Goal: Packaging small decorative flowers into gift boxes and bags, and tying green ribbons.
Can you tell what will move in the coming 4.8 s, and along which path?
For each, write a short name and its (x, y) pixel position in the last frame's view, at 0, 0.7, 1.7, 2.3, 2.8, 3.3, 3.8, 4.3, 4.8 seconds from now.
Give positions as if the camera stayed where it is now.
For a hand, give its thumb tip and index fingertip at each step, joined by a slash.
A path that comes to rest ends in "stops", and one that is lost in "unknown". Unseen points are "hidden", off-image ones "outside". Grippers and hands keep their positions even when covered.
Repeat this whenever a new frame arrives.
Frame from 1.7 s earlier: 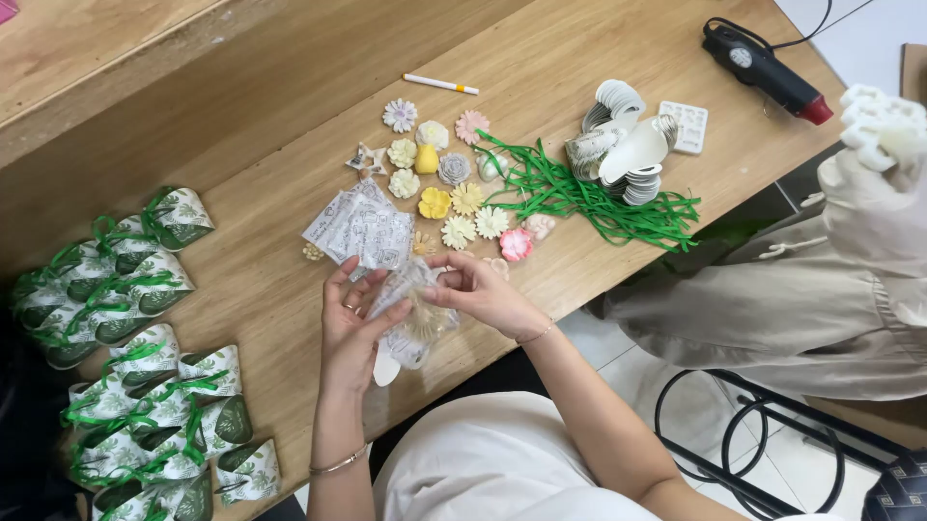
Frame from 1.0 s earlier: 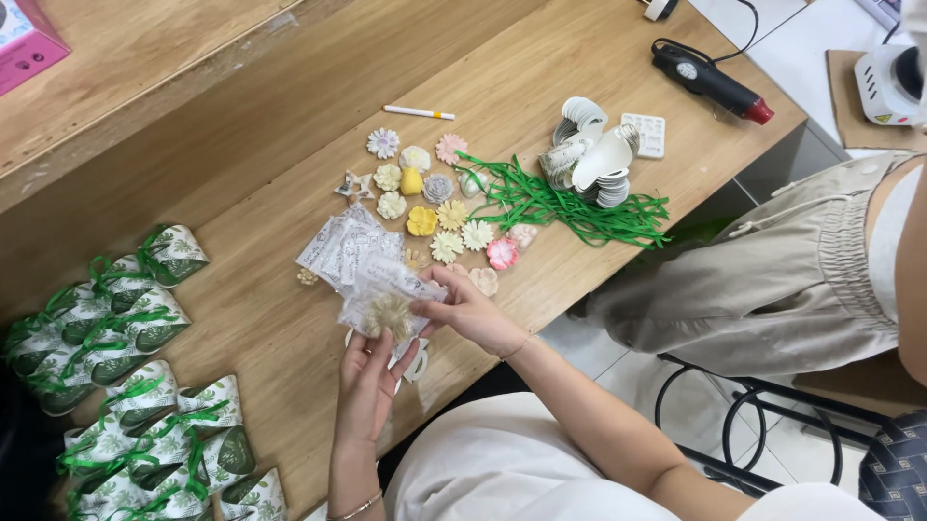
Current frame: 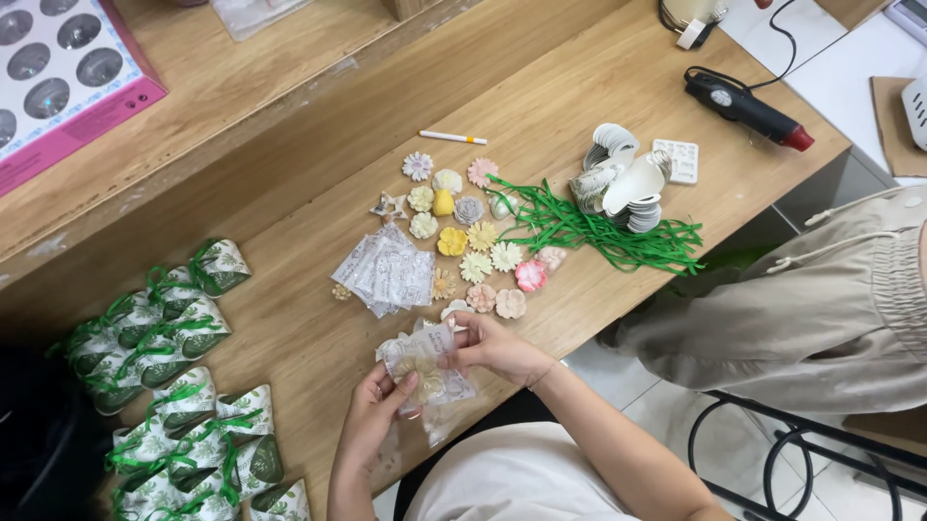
beige daisy flower: (426, 382) (395, 363) (417, 350) (430, 349) (495, 270) (486, 234) (492, 214) (493, 215) (467, 280)
clear plastic bag with printed leaflet: (427, 370) (410, 354) (427, 345) (442, 343) (364, 347) (396, 349) (401, 356) (399, 360) (404, 364)
left hand: (412, 377)/(415, 360) (396, 367)/(363, 352) (401, 360)/(385, 342) (414, 361)/(400, 335) (343, 374)/(321, 360) (372, 371)/(357, 358) (376, 377)/(365, 367) (376, 382)/(369, 373) (378, 384)/(372, 376)
right hand: (447, 362)/(440, 343) (458, 331)/(456, 336) (452, 340)/(441, 334) (451, 335)/(442, 339) (508, 243)/(484, 244) (518, 218)/(491, 186) (541, 210)/(473, 203) (510, 218)/(490, 225) (463, 285)/(457, 262)

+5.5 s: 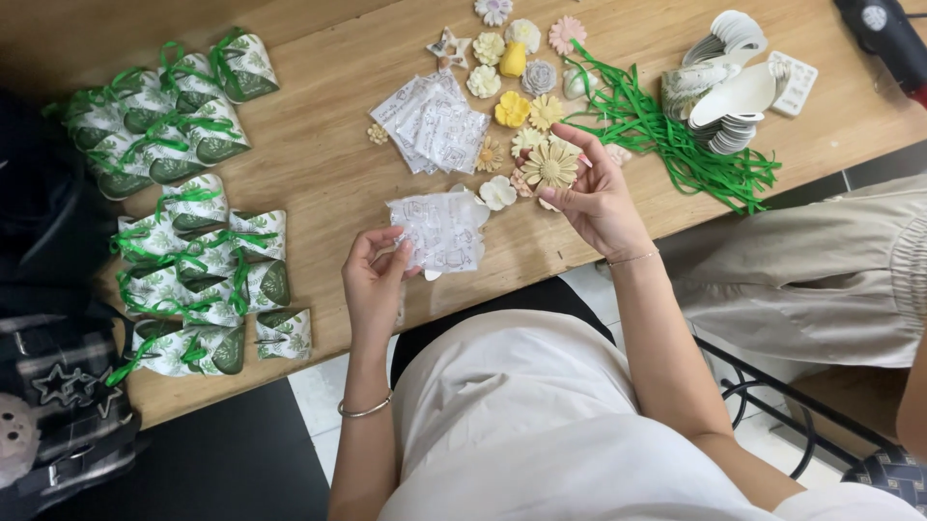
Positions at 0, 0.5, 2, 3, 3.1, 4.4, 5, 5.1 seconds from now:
beige daisy flower: (550, 165) (448, 111) (399, 49) stops
clear plastic bag with printed leaflet: (439, 232) (405, 239) (438, 225) (454, 228) (444, 214) (455, 217) (451, 226) (432, 226)
left hand: (406, 244)/(398, 232) (390, 259)/(391, 242) (438, 260)/(405, 200) (393, 226)/(414, 222) (381, 226)/(405, 220) (414, 219)/(412, 195) (402, 218)/(397, 221) (382, 221)/(381, 222)
right hand: (547, 189)/(555, 125) (445, 97)/(446, 85) (496, 182)/(482, 188) (501, 179)/(504, 154) (511, 160)/(515, 141) (484, 203)/(480, 168) (475, 209)/(470, 179) (464, 222)/(458, 191)

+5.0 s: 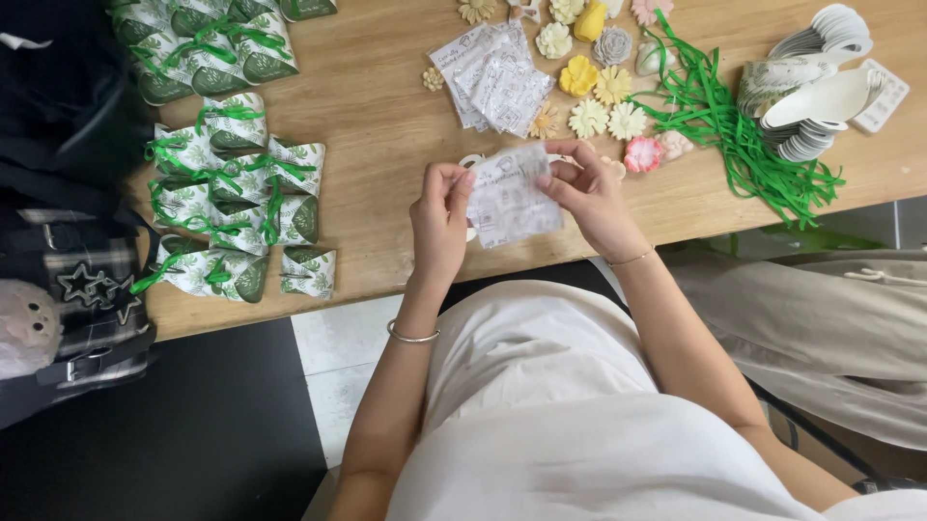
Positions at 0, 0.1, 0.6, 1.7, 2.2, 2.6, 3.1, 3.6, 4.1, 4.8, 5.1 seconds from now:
clear plastic bag with printed leaflet: (513, 194) (495, 190) (498, 93) (515, 88) stops
white unfolded gift box: (471, 162) (471, 162) (471, 162) outside (923, 80) (844, 65) (777, 100) stops
green and white leaf-print gift box: (307, 272) (307, 272) (307, 272) (307, 272) (307, 272) (307, 272) (307, 272) (309, 260) (483, 199) (480, 202) (467, 207)
left hand: (469, 177)/(463, 179) (451, 176)/(447, 177) (418, 179)/(385, 160) (518, 191)/(504, 161) (554, 211)/(552, 200) (548, 217)/(549, 208) (358, 233)/(332, 202) (295, 272)/(283, 270) (476, 203)/(467, 201) (486, 205)/(471, 186) (458, 204)/(449, 202)
right hand: (544, 180)/(543, 149) (530, 191)/(527, 159) (519, 83)/(532, 73) (812, 107)/(799, 76) (822, 127)/(815, 122) (770, 107)/(781, 87) (550, 235)/(539, 223) (506, 237)/(498, 226) (491, 196)/(491, 188) (495, 196)/(501, 190) (471, 219)/(475, 189)

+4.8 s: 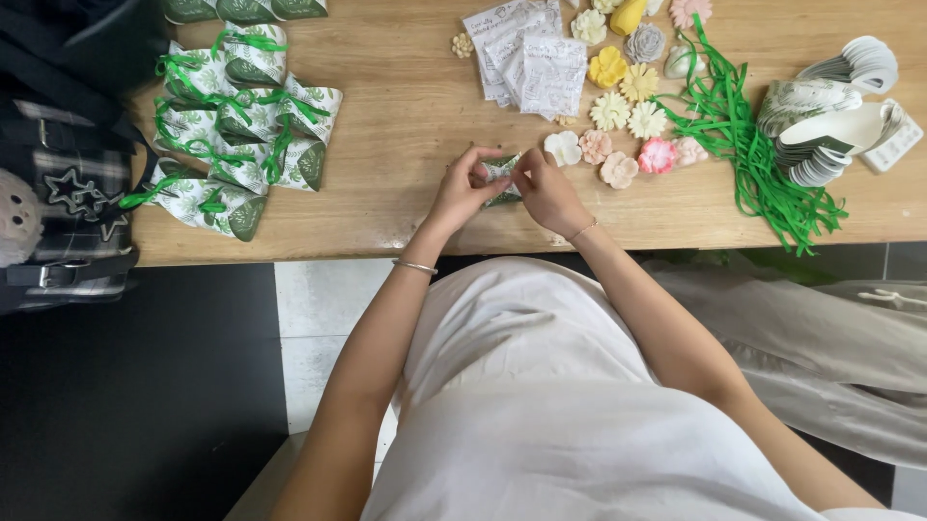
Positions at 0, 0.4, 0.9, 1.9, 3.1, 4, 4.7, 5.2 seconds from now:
green and white leaf-print gift box: (501, 179) (488, 182) (491, 184) (509, 168) (519, 189) stops
pale yellow daisy flower: hidden hidden hidden (508, 181) (565, 124) (538, 125) (530, 126) (555, 105)
clear plastic bag with printed leaflet: hidden hidden hidden (507, 176) (564, 126) (560, 130) (556, 128) (581, 111)
left hand: (509, 182)/(497, 161) (480, 177)/(472, 174) (499, 197)/(495, 168) (495, 203)/(481, 160) (547, 132)/(535, 119) (527, 133)/(517, 119) (523, 131)/(511, 112) (551, 106)/(537, 74)
right hand: (519, 174)/(525, 169) (493, 193)/(503, 163) (512, 178)/(518, 158) (574, 182)/(567, 170) (573, 152)/(594, 105) (580, 139)/(574, 113) (597, 147)/(601, 123) (607, 143)/(599, 118)

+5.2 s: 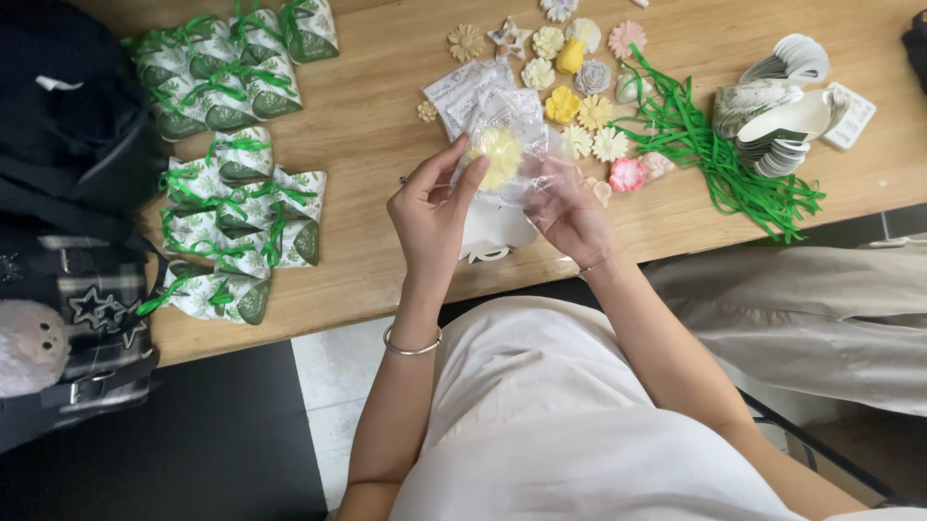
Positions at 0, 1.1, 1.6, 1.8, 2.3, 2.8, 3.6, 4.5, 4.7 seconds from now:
pale yellow daisy flower: (494, 156) (581, 160) (567, 185) (565, 183) (560, 193) (571, 180) (558, 194) (434, 177) (437, 175)
clear plastic bag with printed leaflet: (519, 156) (528, 262) (552, 251) (558, 256) (555, 294) (542, 285) (489, 295) (424, 246) (426, 243)
left hand: (482, 163)/(464, 137) (572, 183)/(575, 155) (585, 192)/(582, 182) (580, 189)/(574, 181) (600, 235)/(564, 132) (592, 218)/(563, 154) (521, 177)/(570, 195) (442, 192)/(417, 164) (449, 188)/(420, 156)
right hand: (554, 177)/(544, 156) (608, 173)/(604, 175) (604, 181)/(598, 182) (605, 183)/(598, 181) (614, 193)/(594, 179) (620, 177)/(596, 157) (596, 177)/(578, 184) (538, 218)/(540, 204) (528, 246)/(518, 227)

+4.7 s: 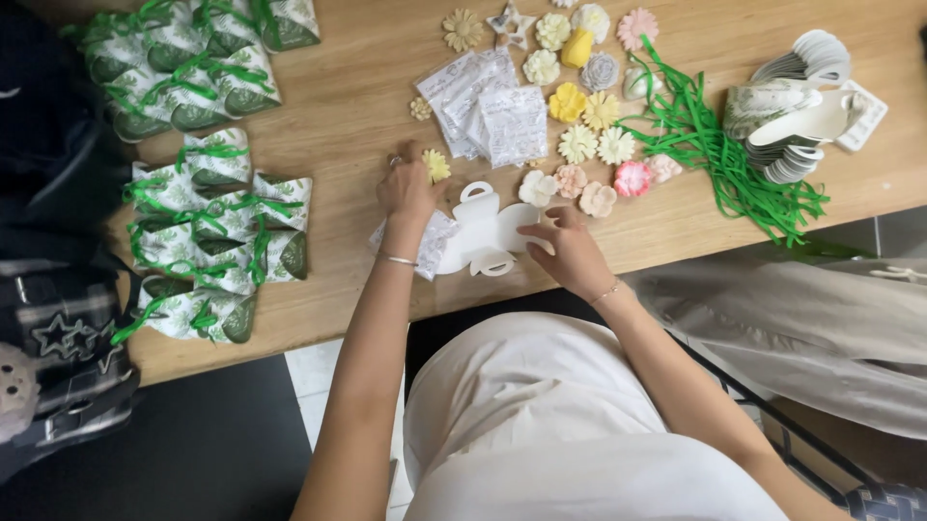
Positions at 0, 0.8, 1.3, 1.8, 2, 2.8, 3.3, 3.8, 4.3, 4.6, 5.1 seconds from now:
green and white leaf-print gift box: (485, 233) (817, 121) (796, 107) (806, 104) (846, 84) (783, 111) (767, 110) stops
pale yellow daisy flower: (433, 165) (411, 162) stops
clear plastic bag with printed leaflet: (423, 240) (410, 281) (442, 274) (456, 279) (457, 277) (466, 294) (523, 221) (486, 234) (474, 215) (497, 245) (501, 149)
left hand: (446, 182)/(415, 148) (409, 193)/(411, 194) (462, 178)/(466, 180) (483, 188)/(487, 188) (486, 187)/(490, 187) (494, 197)/(498, 194) (471, 104)/(497, 130) (456, 191)/(452, 216) (438, 208)/(427, 180) (491, 228)/(459, 174) (474, 175)/(440, 153)
right hand: (531, 246)/(520, 226) (875, 128)/(921, 111) (840, 107)/(847, 90) (851, 110)/(855, 86) (807, 105)/(846, 78) (749, 103)/(756, 78) (559, 231)/(578, 145) (507, 187)/(504, 190) (515, 191)/(486, 192) (506, 222)/(502, 217) (519, 120)/(520, 110)

